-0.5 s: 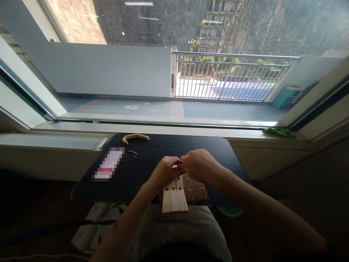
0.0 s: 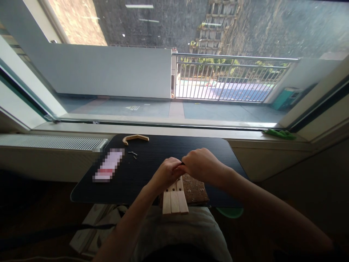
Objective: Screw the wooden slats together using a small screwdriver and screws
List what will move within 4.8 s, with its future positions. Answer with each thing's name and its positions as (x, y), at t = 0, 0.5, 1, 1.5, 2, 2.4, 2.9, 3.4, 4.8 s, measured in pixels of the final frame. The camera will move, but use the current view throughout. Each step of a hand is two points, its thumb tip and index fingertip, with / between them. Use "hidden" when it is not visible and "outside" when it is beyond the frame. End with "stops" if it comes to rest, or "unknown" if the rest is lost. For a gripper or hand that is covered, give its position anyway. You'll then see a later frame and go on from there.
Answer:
left hand: (186, 169)/(183, 172) (185, 168)/(184, 169) (184, 170)/(183, 173) (184, 168)/(183, 174) (185, 173)/(183, 171) (185, 170)/(179, 173) (187, 172)/(178, 175) (186, 174)/(182, 177) (180, 173)/(179, 163)
right hand: (181, 166)/(189, 168) (188, 165)/(187, 171) (188, 167)/(186, 171) (181, 166)/(186, 166) (181, 165)/(187, 167) (175, 166)/(187, 168) (186, 167)/(185, 168) (184, 168)/(185, 167) (180, 166)/(181, 169)

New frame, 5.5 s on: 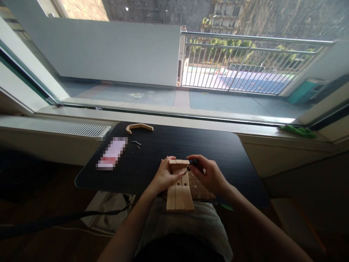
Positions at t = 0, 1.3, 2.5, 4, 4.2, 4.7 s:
small black screwdriver: (193, 163) (192, 164) (188, 165) (187, 169) stops
left hand: (181, 173)/(175, 159) (172, 165)/(172, 168) stops
right hand: (190, 167)/(186, 161) (190, 164)/(189, 164) (188, 168)/(188, 169) (191, 168)/(186, 166) (190, 169)/(182, 168) (190, 170)/(186, 167)

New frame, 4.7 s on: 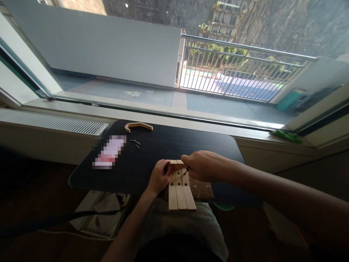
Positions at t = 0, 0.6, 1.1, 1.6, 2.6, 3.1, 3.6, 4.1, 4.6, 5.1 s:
right hand: (192, 170)/(188, 167) (187, 167)/(185, 166) (190, 170)/(185, 173) (190, 172)/(188, 174) (188, 169)/(183, 168) (186, 167)/(185, 163) (192, 171)/(190, 175) (191, 171)/(183, 171) (189, 173)/(183, 173) (190, 172)/(185, 166)

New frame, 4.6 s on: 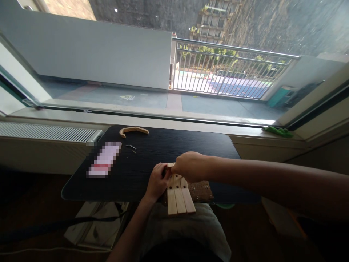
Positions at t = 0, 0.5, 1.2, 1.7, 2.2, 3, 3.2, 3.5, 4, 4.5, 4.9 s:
small black screwdriver: hidden (180, 170) (188, 167) (189, 165) (189, 169) (183, 175) (184, 174) (185, 170) (183, 174) (186, 171) (185, 171)
right hand: (186, 175)/(181, 175) (188, 174)/(182, 169) (192, 169)/(186, 170) (189, 169)/(190, 169) (192, 173)/(188, 170) (191, 170)/(179, 172) (190, 170)/(180, 171) (187, 171)/(185, 170) (182, 168)/(186, 167) (190, 170)/(185, 169) (191, 173)/(182, 170)

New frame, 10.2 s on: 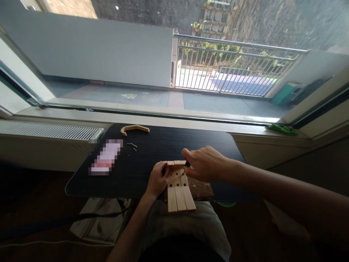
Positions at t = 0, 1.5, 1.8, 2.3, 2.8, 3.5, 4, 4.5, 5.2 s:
small black screwdriver: (188, 164) (183, 172) (182, 171) (182, 171) (182, 171) (185, 171) (185, 169) (186, 167) (186, 171)
right hand: (183, 166)/(186, 160) (188, 171)/(185, 175) (186, 169)/(180, 174) (179, 166)/(179, 168) (175, 159)/(170, 155) (182, 141)/(181, 160) (180, 151)/(182, 162) (187, 168)/(188, 170) (192, 170)/(190, 174)

